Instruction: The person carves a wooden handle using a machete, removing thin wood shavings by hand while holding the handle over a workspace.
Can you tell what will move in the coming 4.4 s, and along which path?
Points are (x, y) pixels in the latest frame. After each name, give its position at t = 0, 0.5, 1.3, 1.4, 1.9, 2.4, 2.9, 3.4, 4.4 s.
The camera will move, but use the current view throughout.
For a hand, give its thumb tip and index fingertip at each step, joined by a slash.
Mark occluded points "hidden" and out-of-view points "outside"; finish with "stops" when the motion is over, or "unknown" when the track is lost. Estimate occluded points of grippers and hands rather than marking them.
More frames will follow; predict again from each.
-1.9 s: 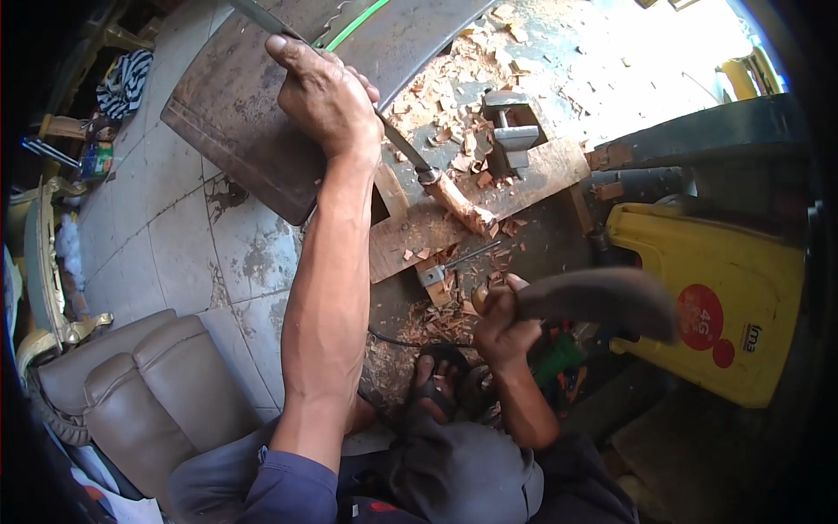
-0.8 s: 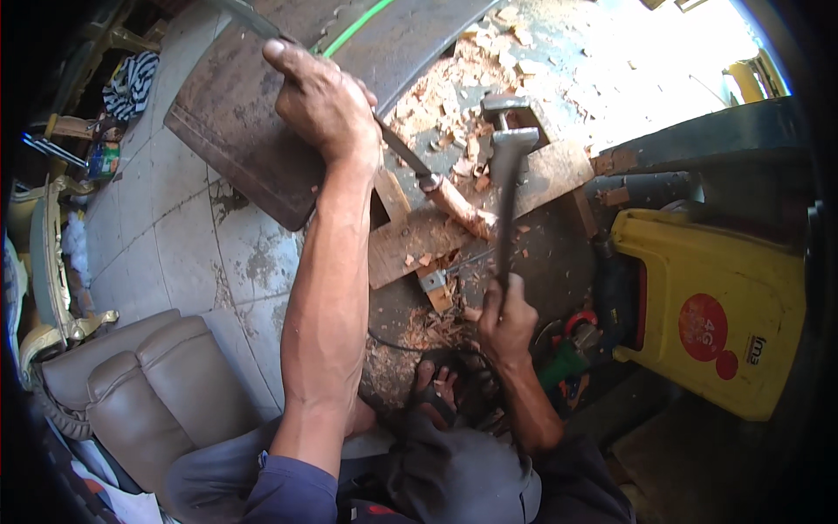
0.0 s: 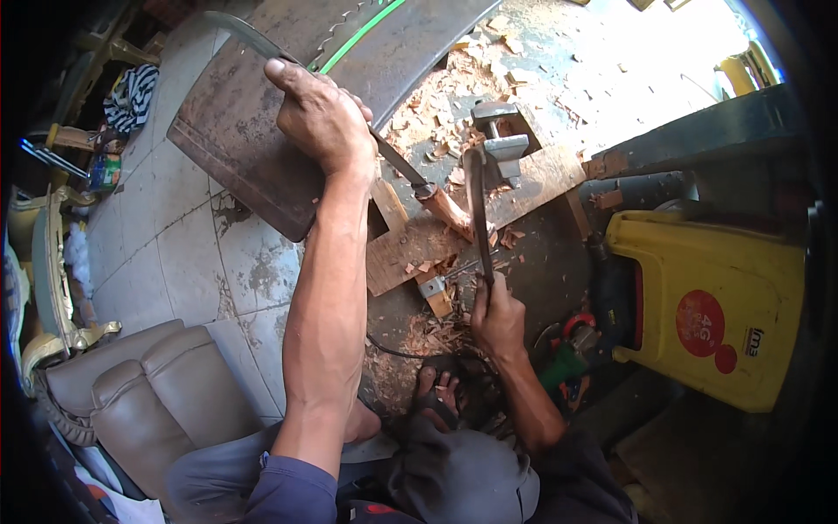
dark chopping machete: (481, 229) (494, 233) (529, 235) (481, 228) (556, 280) (505, 238) (473, 228) (477, 238) (517, 250)

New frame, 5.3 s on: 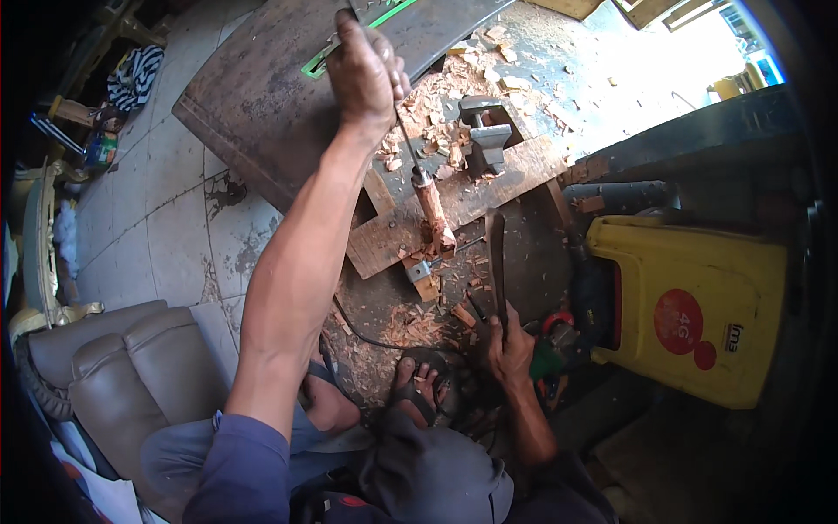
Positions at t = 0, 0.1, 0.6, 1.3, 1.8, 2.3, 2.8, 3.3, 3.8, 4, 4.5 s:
dark chopping machete: (498, 275) (493, 273) (460, 258) (456, 253) (446, 255) (502, 251) (470, 226) (458, 224) (507, 216) (460, 215) (450, 221)
long blade with rough wooden handle: (405, 134) (409, 131) (420, 131) (418, 128) (417, 131) (369, 138) (383, 303) (398, 324) (395, 328) (398, 329) (404, 330)
left hand: (340, 12)/(383, 60) (363, 1)/(394, 52) outside/(416, 51) outside/(420, 49) (402, 2)/(425, 48) (266, 39)/(319, 76) (334, 369)/(340, 348) (368, 395)/(375, 379) (369, 396)/(371, 373) (374, 395)/(377, 372) (378, 400)/(380, 378)
right hand: (496, 318)/(501, 298) (496, 321)/(500, 301) (490, 306)/(488, 283) (484, 307)/(484, 286) (480, 307)/(478, 287) (486, 308)/(483, 296) (452, 301)/(467, 271) (452, 286)/(466, 261) (463, 288)/(479, 269) (451, 283)/(464, 264) (450, 289)/(464, 265)

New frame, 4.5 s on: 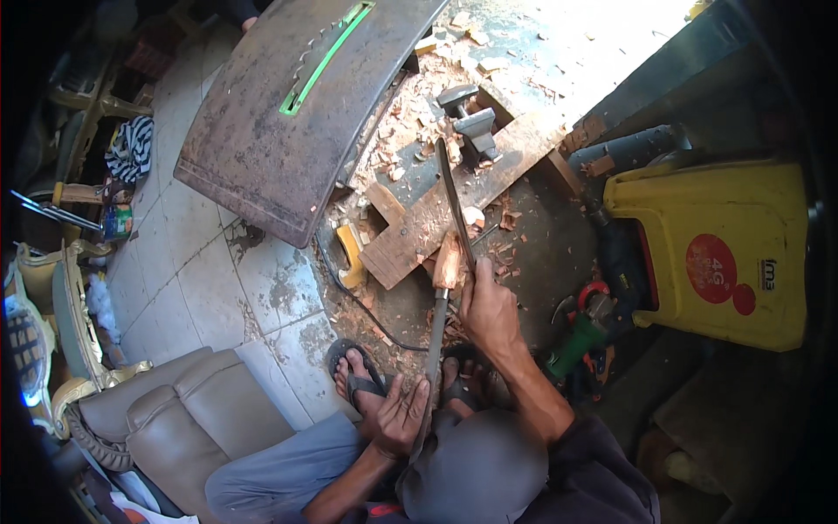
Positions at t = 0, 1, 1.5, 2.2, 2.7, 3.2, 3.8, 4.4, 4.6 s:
dark chopping machete: (457, 216) (447, 222) (431, 220) (465, 197) (460, 198) (444, 206) (465, 198) (444, 209) (447, 189)
long blade with rough wooden handle: (437, 331) (425, 334) (415, 326) (428, 327) stops
left hand: (424, 404)/(422, 382) (411, 398)/(413, 371) (409, 358)/(421, 384) (416, 359)/(429, 387) stops
right hand: (472, 283)/(481, 256) (425, 287)/(451, 261) (439, 282)/(451, 260) (457, 272)/(463, 248) (463, 280)/(470, 255) (470, 273)/(470, 255) (471, 278)/(475, 255) (467, 268)/(476, 267) (462, 269)/(470, 261)

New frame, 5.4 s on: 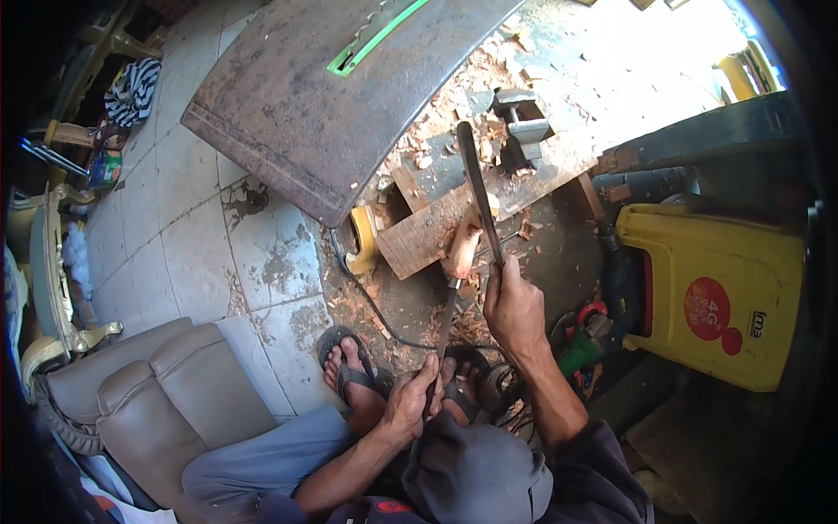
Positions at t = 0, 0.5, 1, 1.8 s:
dark chopping machete: (482, 203) (544, 210) (481, 202) (479, 211)
left hand: (427, 353)/(439, 387) (427, 354)/(442, 385) (430, 349)/(446, 379) (432, 352)/(453, 374)

